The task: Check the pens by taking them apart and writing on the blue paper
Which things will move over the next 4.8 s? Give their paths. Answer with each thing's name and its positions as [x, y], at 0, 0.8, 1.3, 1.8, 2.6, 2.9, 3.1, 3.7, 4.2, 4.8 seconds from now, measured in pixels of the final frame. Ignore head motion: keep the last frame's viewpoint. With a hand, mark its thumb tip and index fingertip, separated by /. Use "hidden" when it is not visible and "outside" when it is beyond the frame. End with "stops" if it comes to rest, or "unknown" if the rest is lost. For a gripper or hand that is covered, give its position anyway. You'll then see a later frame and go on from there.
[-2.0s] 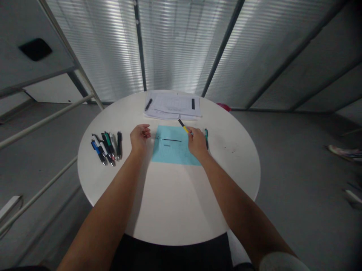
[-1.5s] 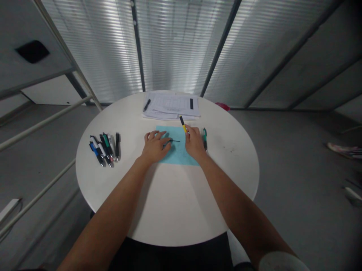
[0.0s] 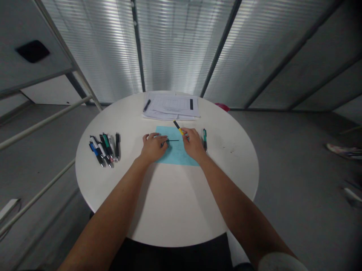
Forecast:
yellow pen with black grip: [181, 130] [180, 131] [183, 129] [175, 135] [173, 139] stops
left hand: [167, 143]/[170, 141] [160, 138]/[166, 137] [157, 133]/[160, 130] [150, 129]/[154, 127] [159, 130]/[162, 129] [160, 130]/[162, 129] [162, 132]/[163, 131] [161, 132]/[163, 132] [163, 134]/[163, 132] [164, 132]/[163, 132]
right hand: [185, 136]/[180, 129] [184, 136]/[180, 130] [187, 135]/[182, 126] [180, 138]/[173, 132] [176, 141]/[168, 136] stops

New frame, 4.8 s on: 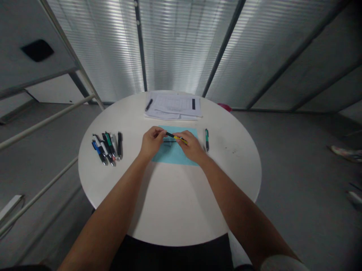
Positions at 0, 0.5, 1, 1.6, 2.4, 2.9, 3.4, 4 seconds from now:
thin ink refill: [171, 142] [171, 142] [171, 142] [173, 140] [166, 133] [159, 127] [156, 126] [165, 130]
left hand: [166, 131]/[165, 131] [167, 132]/[164, 130] [156, 132]/[157, 129] [155, 134]/[157, 130] [169, 134]/[168, 139] [160, 124]/[160, 129] [156, 123]/[156, 128] [167, 130]/[167, 134]
right hand: [177, 139]/[171, 135] [176, 139]/[171, 135] [181, 139]/[178, 136] [180, 140]/[181, 140] [175, 139]/[174, 139] [177, 138]/[173, 135] [177, 139]/[172, 133] [177, 139]/[172, 132]

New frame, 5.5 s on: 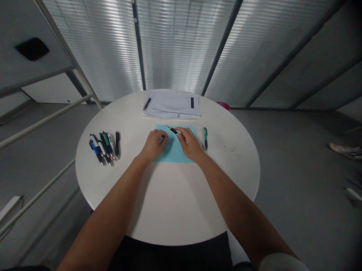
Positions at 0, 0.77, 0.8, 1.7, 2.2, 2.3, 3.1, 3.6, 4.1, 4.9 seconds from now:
left hand: [166, 139]/[168, 138] [158, 124]/[155, 126] [158, 125]/[155, 126] [162, 127]/[160, 127] [160, 125]/[158, 127] [159, 125]/[157, 127] [162, 129]/[157, 127] stops

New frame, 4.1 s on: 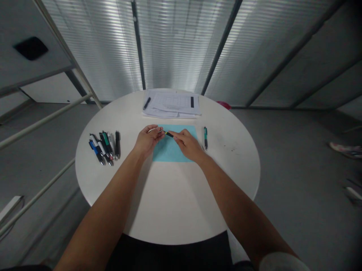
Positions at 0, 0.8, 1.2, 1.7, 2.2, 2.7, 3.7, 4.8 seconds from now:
left hand: [161, 128]/[157, 127] [160, 128]/[156, 126] [160, 128]/[156, 126] [161, 128]/[157, 126] [161, 128]/[156, 126] [162, 128]/[157, 127] [163, 130]/[158, 127] [165, 131]/[163, 132]

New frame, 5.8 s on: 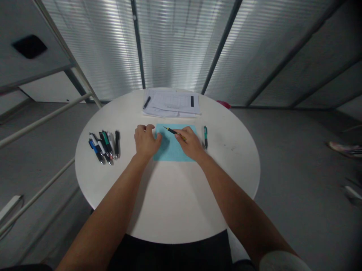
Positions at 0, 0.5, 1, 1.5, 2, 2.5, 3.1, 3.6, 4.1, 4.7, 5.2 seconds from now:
silver pen tip cone: hidden [157, 135] [164, 131] [164, 130] [164, 131] stops
left hand: [159, 134]/[155, 128] [161, 136]/[161, 135] [164, 128]/[163, 130] [163, 128]/[162, 130] [165, 128]/[163, 130] [167, 129]/[165, 130] [167, 131]/[167, 130] [168, 131]/[167, 130] [170, 132]/[167, 134] [170, 134]/[169, 133] [168, 132]/[169, 131]
right hand: [177, 135]/[172, 130] [176, 136]/[172, 131] [176, 137]/[172, 133] [176, 136]/[172, 133] [176, 137]/[172, 134] [175, 138]/[172, 134] [175, 138]/[171, 134] [176, 137]/[170, 133] [173, 139]/[171, 135] [174, 138]/[178, 141] [172, 139]/[177, 141]

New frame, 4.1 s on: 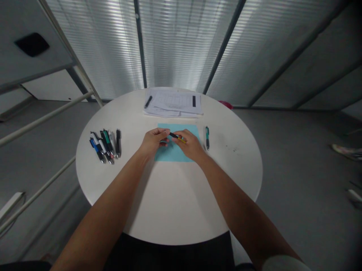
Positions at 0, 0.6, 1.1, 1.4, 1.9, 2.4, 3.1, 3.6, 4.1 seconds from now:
silver pen tip cone: [169, 133] [169, 133] [167, 132] [167, 132] [167, 132] [167, 131] [167, 132] [165, 130] [162, 128]
left hand: [170, 132]/[168, 133] [171, 134]/[170, 133] [168, 132]/[169, 131] [168, 132]/[169, 131] [169, 132]/[170, 131] [168, 132]/[170, 131] [168, 132]/[169, 130] [167, 130]/[168, 129] [164, 128]/[164, 126]
right hand: [173, 139]/[172, 135] [174, 138]/[178, 141] [173, 139]/[178, 141] [173, 139]/[176, 139] [173, 141]/[175, 138] [174, 139]/[176, 137] [176, 137]/[175, 141] [174, 138]/[176, 137] [177, 136]/[178, 141]

